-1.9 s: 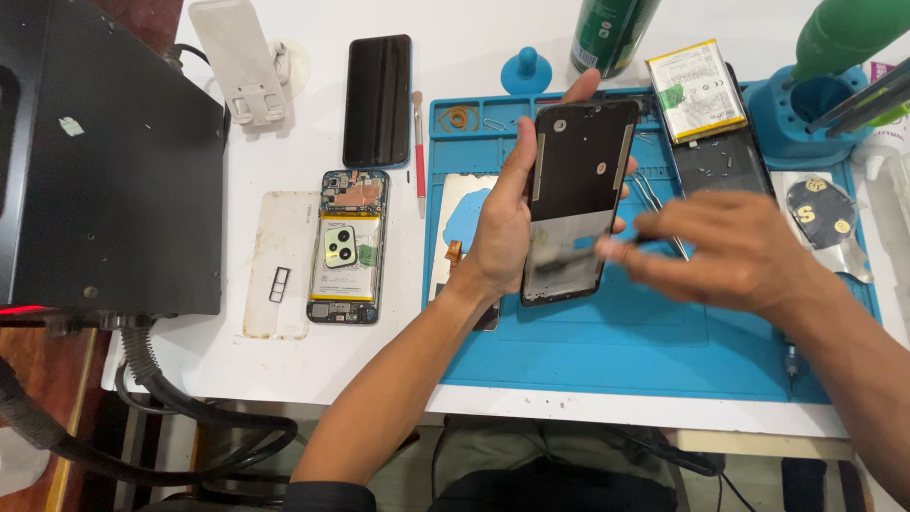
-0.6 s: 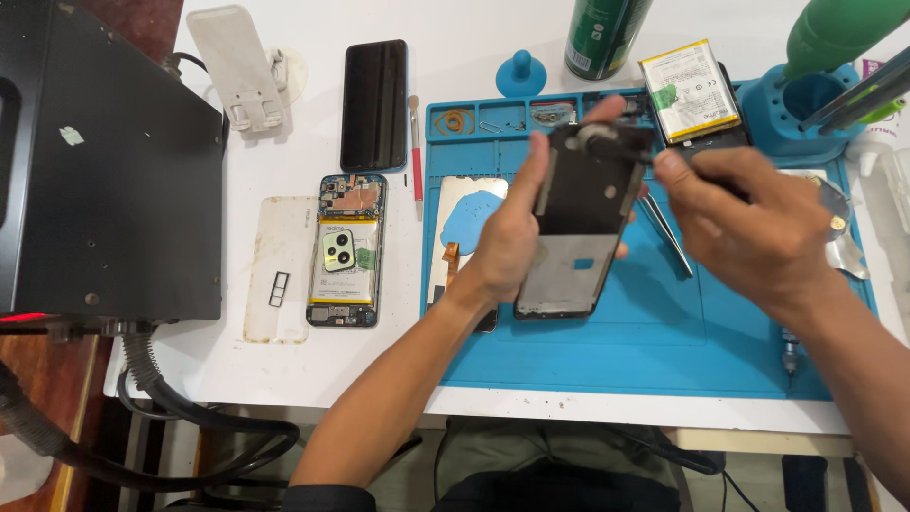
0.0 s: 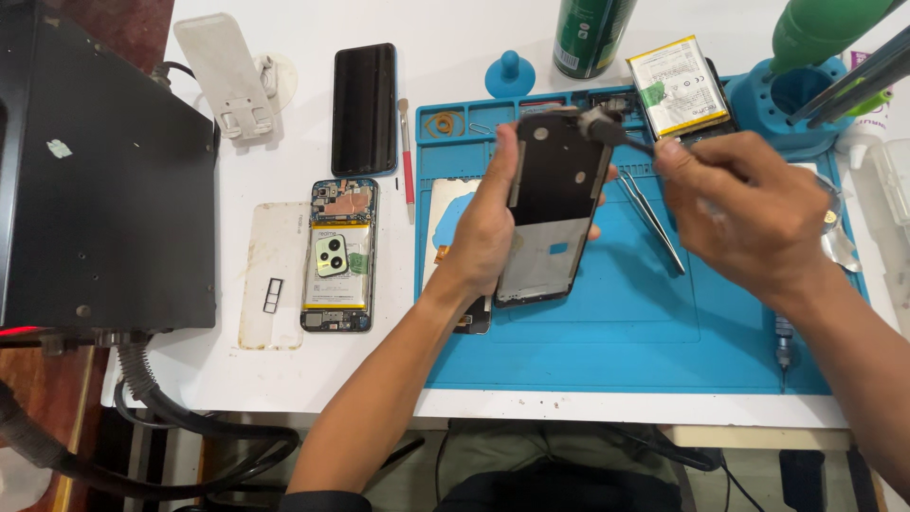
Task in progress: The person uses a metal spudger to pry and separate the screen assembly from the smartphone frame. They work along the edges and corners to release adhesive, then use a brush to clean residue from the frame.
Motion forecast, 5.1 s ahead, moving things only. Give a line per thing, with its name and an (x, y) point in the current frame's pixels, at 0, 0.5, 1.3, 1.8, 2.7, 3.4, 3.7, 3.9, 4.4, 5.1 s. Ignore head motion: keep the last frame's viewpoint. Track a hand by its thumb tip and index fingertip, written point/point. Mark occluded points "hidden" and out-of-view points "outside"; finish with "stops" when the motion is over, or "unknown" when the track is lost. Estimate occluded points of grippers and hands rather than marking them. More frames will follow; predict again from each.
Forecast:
black cleaning brush: (677, 159) (687, 156) (684, 155) (679, 165) (697, 157) (700, 158) (654, 203) (655, 173) (682, 157) (671, 158)
left hand: (500, 139)/(590, 137) (510, 141)/(602, 153) (510, 136)/(605, 160) (522, 143)/(596, 151) (503, 141)/(603, 162) (504, 140)/(606, 158) (516, 140)/(604, 165) (507, 136)/(602, 153) (508, 138)/(597, 160) (514, 133)/(599, 163)
right hand: (669, 165)/(666, 149) (679, 163)/(674, 143) (674, 162)/(671, 143) (664, 164)/(655, 146) (686, 160)/(689, 140) (695, 162)/(692, 140) (632, 203)/(613, 194) (650, 185)/(637, 162) (679, 169)/(662, 149) (665, 167)/(645, 146)

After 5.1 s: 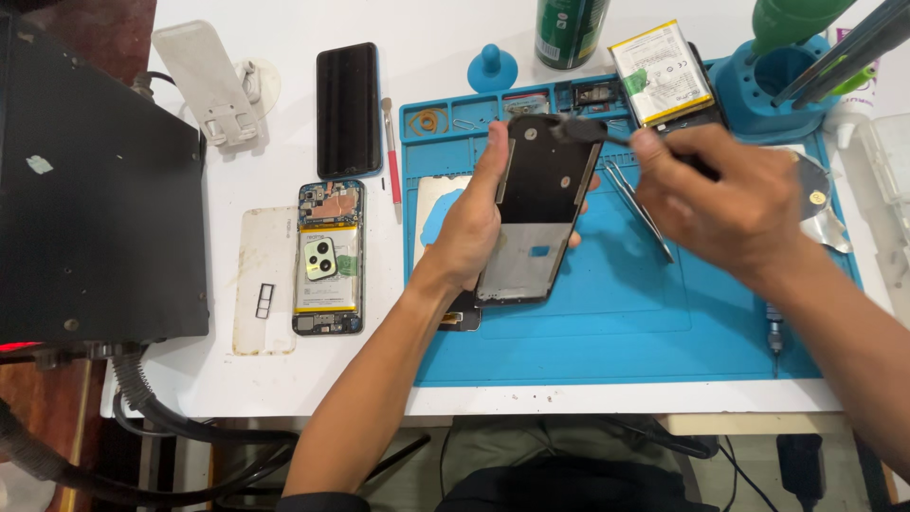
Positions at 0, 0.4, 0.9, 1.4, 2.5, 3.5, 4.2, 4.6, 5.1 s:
black and silver smartphone frame: (536, 212) (544, 220) (543, 219) (527, 199) (506, 190) (529, 204) stops
black cleaning brush: (654, 148) (640, 169) (634, 175) (613, 184) (774, 240) (719, 252) (782, 272) (754, 253) (754, 253)
curved metal tweezers: (640, 212) (640, 212) (640, 212) (640, 212) (640, 212) (640, 212) (640, 212) (632, 215) (643, 146)
left hand: (493, 130)/(583, 156) (513, 141)/(588, 159) (511, 131)/(596, 163) (464, 122)/(565, 138) (432, 124)/(544, 122) (463, 132)/(568, 128) (463, 135)/(567, 129) (457, 131)/(564, 125) (464, 125)/(561, 121)
right hand: (649, 158)/(627, 137) (634, 177)/(612, 158) (630, 181)/(610, 164) (626, 191)/(593, 188) (751, 240)/(768, 218) (703, 270)/(707, 236) (759, 241)/(775, 224) (637, 246)/(649, 221) (637, 153)/(650, 139)

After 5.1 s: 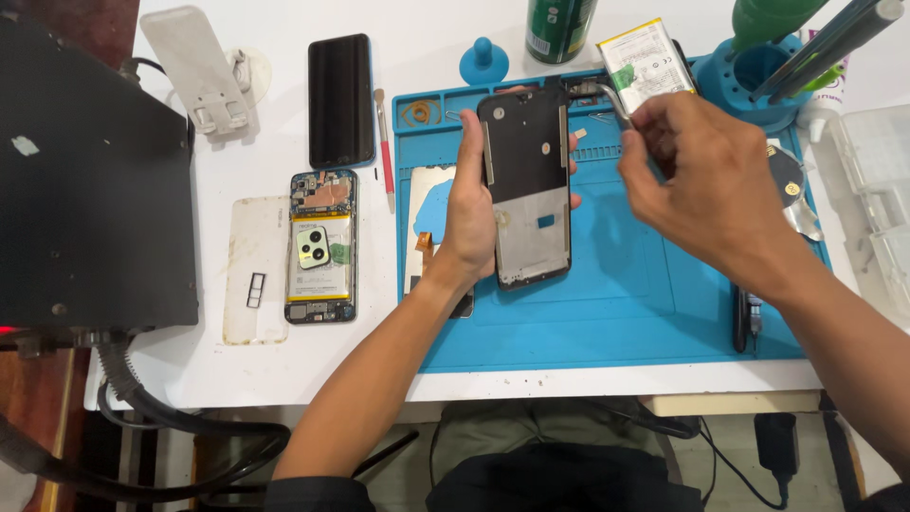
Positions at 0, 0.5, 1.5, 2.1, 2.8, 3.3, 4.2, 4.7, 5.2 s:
curved metal tweezers: (634, 132) (597, 151) (602, 147) (590, 180) (588, 237) (596, 295) (608, 297) (605, 295) (599, 299)
left hand: (465, 110)/(557, 108) (478, 118)/(548, 90) (489, 101)/(558, 66) (481, 104)/(545, 72) (476, 126)/(543, 106) (482, 136)/(541, 99) (495, 136)/(543, 90) (501, 130)/(549, 82) (498, 135)/(543, 87)
right hand: (629, 139)/(642, 125) (585, 152)/(604, 134) (588, 150)/(606, 163) (576, 182)/(595, 191) (578, 243)/(595, 242) (581, 295)/(597, 298) (590, 301)/(606, 311) (586, 296)/(599, 306) (579, 300)/(597, 320)

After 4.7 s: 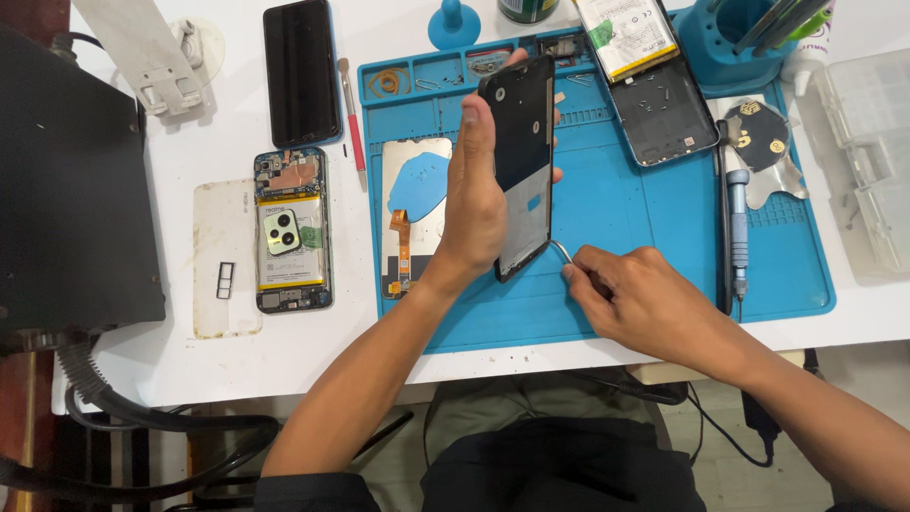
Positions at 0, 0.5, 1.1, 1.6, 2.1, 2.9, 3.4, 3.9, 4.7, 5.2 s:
curved metal tweezers: (589, 276) (583, 281) (585, 276) (590, 275) (590, 280) (557, 316) (567, 314) (577, 305) (574, 303) (581, 295)
right hand: (569, 278)/(583, 288) (563, 282)/(581, 302) (567, 276)/(585, 283) (570, 273)/(586, 280) (570, 283)/(581, 289) (539, 321)/(547, 326) (549, 317)/(565, 326) (558, 305)/(575, 320) (552, 304)/(570, 317) (561, 294)/(576, 309)

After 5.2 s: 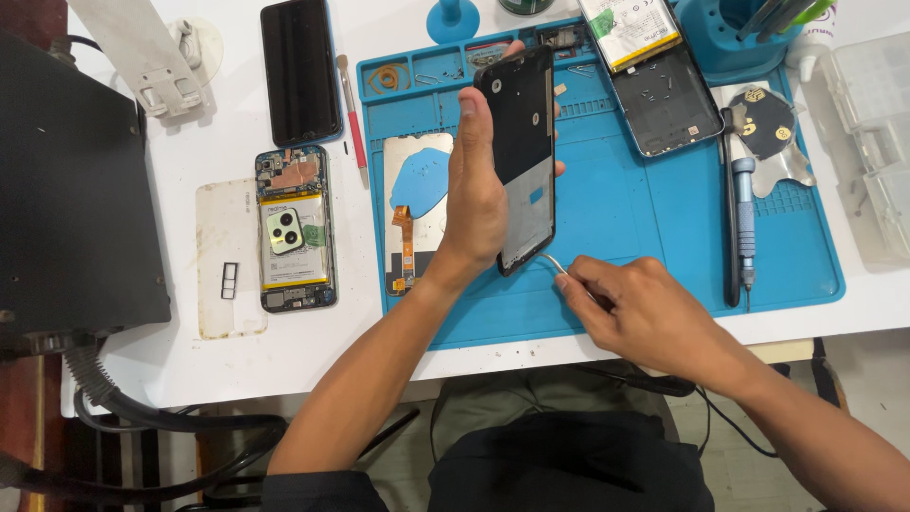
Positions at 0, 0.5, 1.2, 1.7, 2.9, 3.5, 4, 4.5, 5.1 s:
curved metal tweezers: (583, 289) (593, 275) (602, 264) (581, 280) (591, 271) (586, 275) (593, 271) (542, 311) (544, 275)
left hand: (465, 109)/(517, 50) (469, 106)/(522, 48) (469, 105)/(521, 48) (469, 103)/(522, 49) (469, 104)/(524, 49) (470, 102)/(522, 47) (467, 105)/(520, 50) (463, 101)/(520, 50) (469, 92)/(549, 52)
right hand: (563, 288)/(579, 303) (574, 274)/(592, 282) (581, 266)/(599, 268) (564, 280)/(586, 288) (577, 270)/(598, 277) (572, 275)/(593, 282) (570, 269)/(585, 275) (527, 314)/(542, 316) (526, 286)/(552, 280)

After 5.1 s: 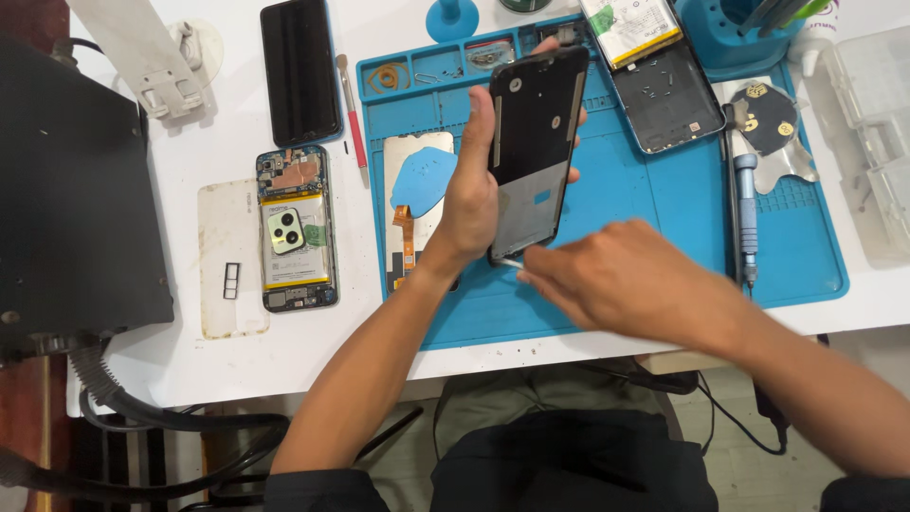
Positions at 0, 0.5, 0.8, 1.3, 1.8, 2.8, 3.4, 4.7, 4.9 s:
black and silver smartphone frame: (535, 158) (526, 158) (523, 157) (518, 160) (517, 165) (521, 165) stops
curved metal tweezers: (546, 274) (541, 150) (531, 237) (530, 126) (529, 170) (531, 112) (536, 120) (598, 111) (592, 112)
left hand: (469, 91)/(550, 50) (482, 137)/(478, 80) (456, 95)/(532, 64) (448, 111)/(523, 88) (457, 126)/(507, 99) (456, 119)/(507, 90) (465, 118)/(512, 87) (466, 85)/(534, 38) (472, 86)/(539, 41)
right hand: (528, 286)/(555, 279) (554, 159)/(565, 155) (543, 245)/(535, 228) (558, 121)/(559, 113) (538, 180)/(531, 152) (523, 120)/(544, 111) (531, 129)/(551, 120) (581, 110)/(606, 131) (575, 110)/(599, 128)

